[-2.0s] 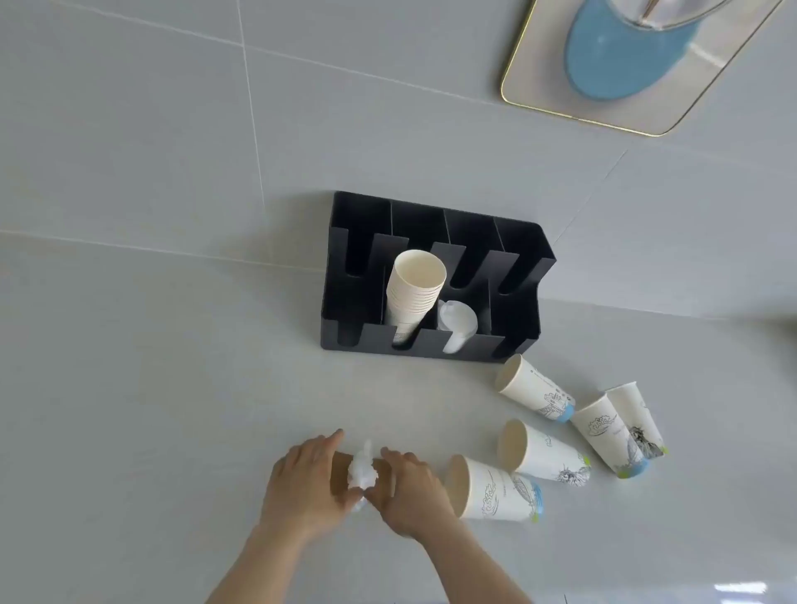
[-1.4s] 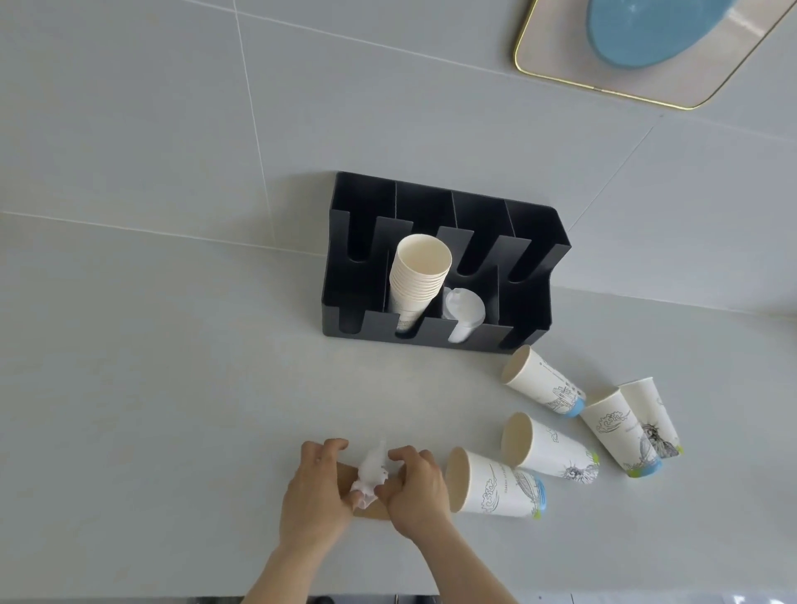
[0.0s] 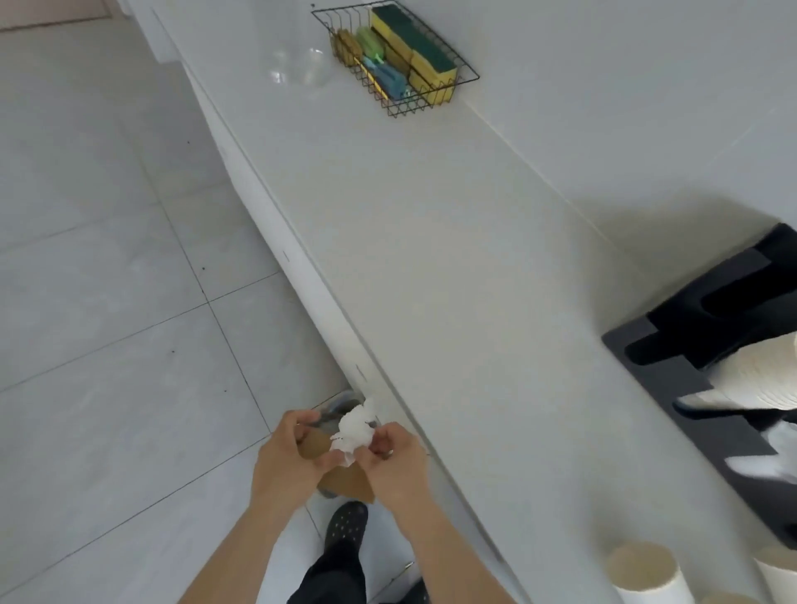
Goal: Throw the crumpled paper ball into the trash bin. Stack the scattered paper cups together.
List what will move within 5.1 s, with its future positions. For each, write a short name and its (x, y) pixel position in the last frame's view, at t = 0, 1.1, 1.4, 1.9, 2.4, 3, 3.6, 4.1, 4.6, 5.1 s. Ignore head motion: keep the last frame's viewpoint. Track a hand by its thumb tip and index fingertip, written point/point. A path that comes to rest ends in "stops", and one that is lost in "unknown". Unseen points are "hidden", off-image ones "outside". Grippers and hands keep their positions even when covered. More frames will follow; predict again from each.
crumpled white paper ball: (355, 430) (342, 413) (342, 413) (342, 413) (342, 413) hidden hidden hidden hidden hidden
printed white paper cup: (650, 579) (650, 579) (650, 579) (650, 579) (650, 579) (650, 579) outside (721, 557) (697, 567) (705, 566)
printed white paper cup: (730, 598) (730, 598) (730, 598) (730, 598) (730, 598) (730, 598) outside outside outside (718, 563)
left hand: (352, 457)/(322, 419) (321, 451)/(300, 426) (311, 449)/(298, 421) (305, 418)/(297, 378) (389, 367)/(387, 313) (736, 586)/(736, 494) outside/(688, 574) outside outside/(767, 531) outside/(795, 535)
right hand: (360, 454)/(366, 452) (343, 441)/(360, 425) (336, 447)/(350, 419) (323, 429)/(334, 393) (416, 387)/(430, 341) outside outside outside outside (769, 601)/outside

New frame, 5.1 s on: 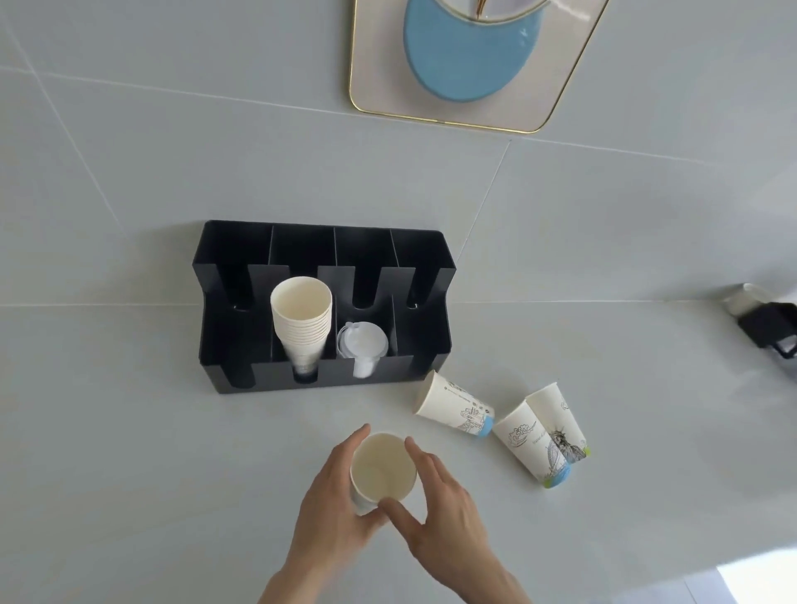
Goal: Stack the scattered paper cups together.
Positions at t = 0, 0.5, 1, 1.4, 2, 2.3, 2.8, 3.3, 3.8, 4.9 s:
printed white paper cup: (376, 486) (379, 480) (381, 467) (379, 469) (381, 458) (383, 456) stops
printed white paper cup: (455, 405) (428, 407) (436, 382) (391, 449) (383, 452) (386, 450) (386, 451) hidden hidden hidden
printed white paper cup: (532, 445) (532, 445) (532, 445) (532, 445) (532, 445) (533, 430) (480, 371) (397, 447) stops
printed white paper cup: (560, 422) (560, 422) (560, 422) (560, 422) (560, 422) (560, 422) (560, 422) (560, 422) (560, 422) (442, 371)
left hand: (401, 512)/(367, 428) (410, 511)/(371, 442) (405, 498)/(367, 428) (403, 491)/(370, 426) (408, 493)/(371, 425) (412, 492)/(377, 424) (413, 491)/(375, 423) stops
right hand: (382, 495)/(409, 429) (430, 417)/(436, 367) (424, 412)/(454, 350) (385, 485)/(404, 399) (455, 432)/(471, 392) (514, 441)/(536, 398) (467, 399)/(506, 326) (408, 465)/(401, 405) (461, 423)/(464, 389) (440, 404)/(461, 320)

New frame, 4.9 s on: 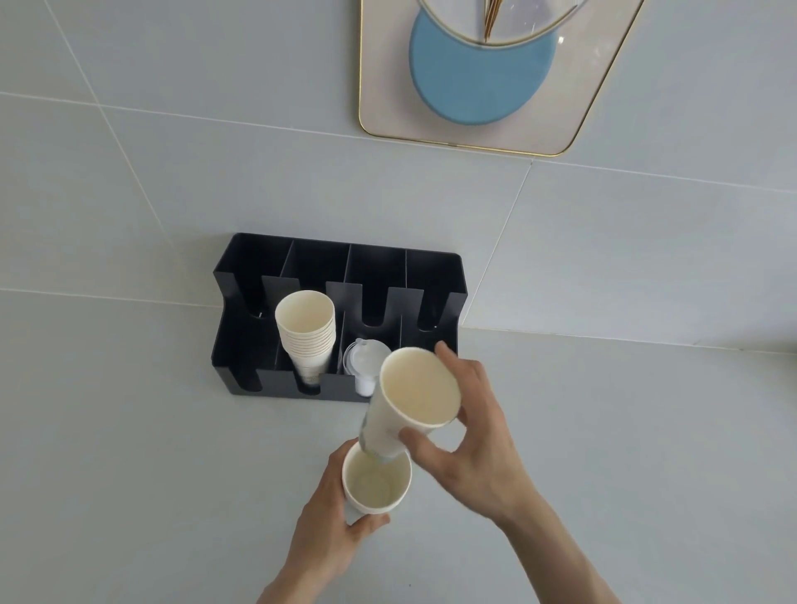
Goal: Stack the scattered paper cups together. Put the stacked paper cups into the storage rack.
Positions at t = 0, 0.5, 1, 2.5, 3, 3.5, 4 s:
printed white paper cup: (375, 482) (367, 488) (370, 492) (325, 335) (287, 283) (298, 318) (296, 317)
printed white paper cup: (408, 401) (382, 462) (375, 471) (321, 289) (283, 238) (297, 297) (298, 296)
left hand: (391, 520)/(360, 444) (393, 519)/(361, 445) (391, 523)/(363, 446) (300, 263)/(310, 283) (263, 219)/(270, 235) (273, 302)/(276, 295) (264, 297)/(261, 298)
right hand: (404, 437)/(440, 349) (381, 501)/(397, 411) (383, 493)/(391, 434) (366, 272)/(360, 294) (323, 231)/(320, 246) (334, 311)/(326, 321) (336, 318)/(354, 342)

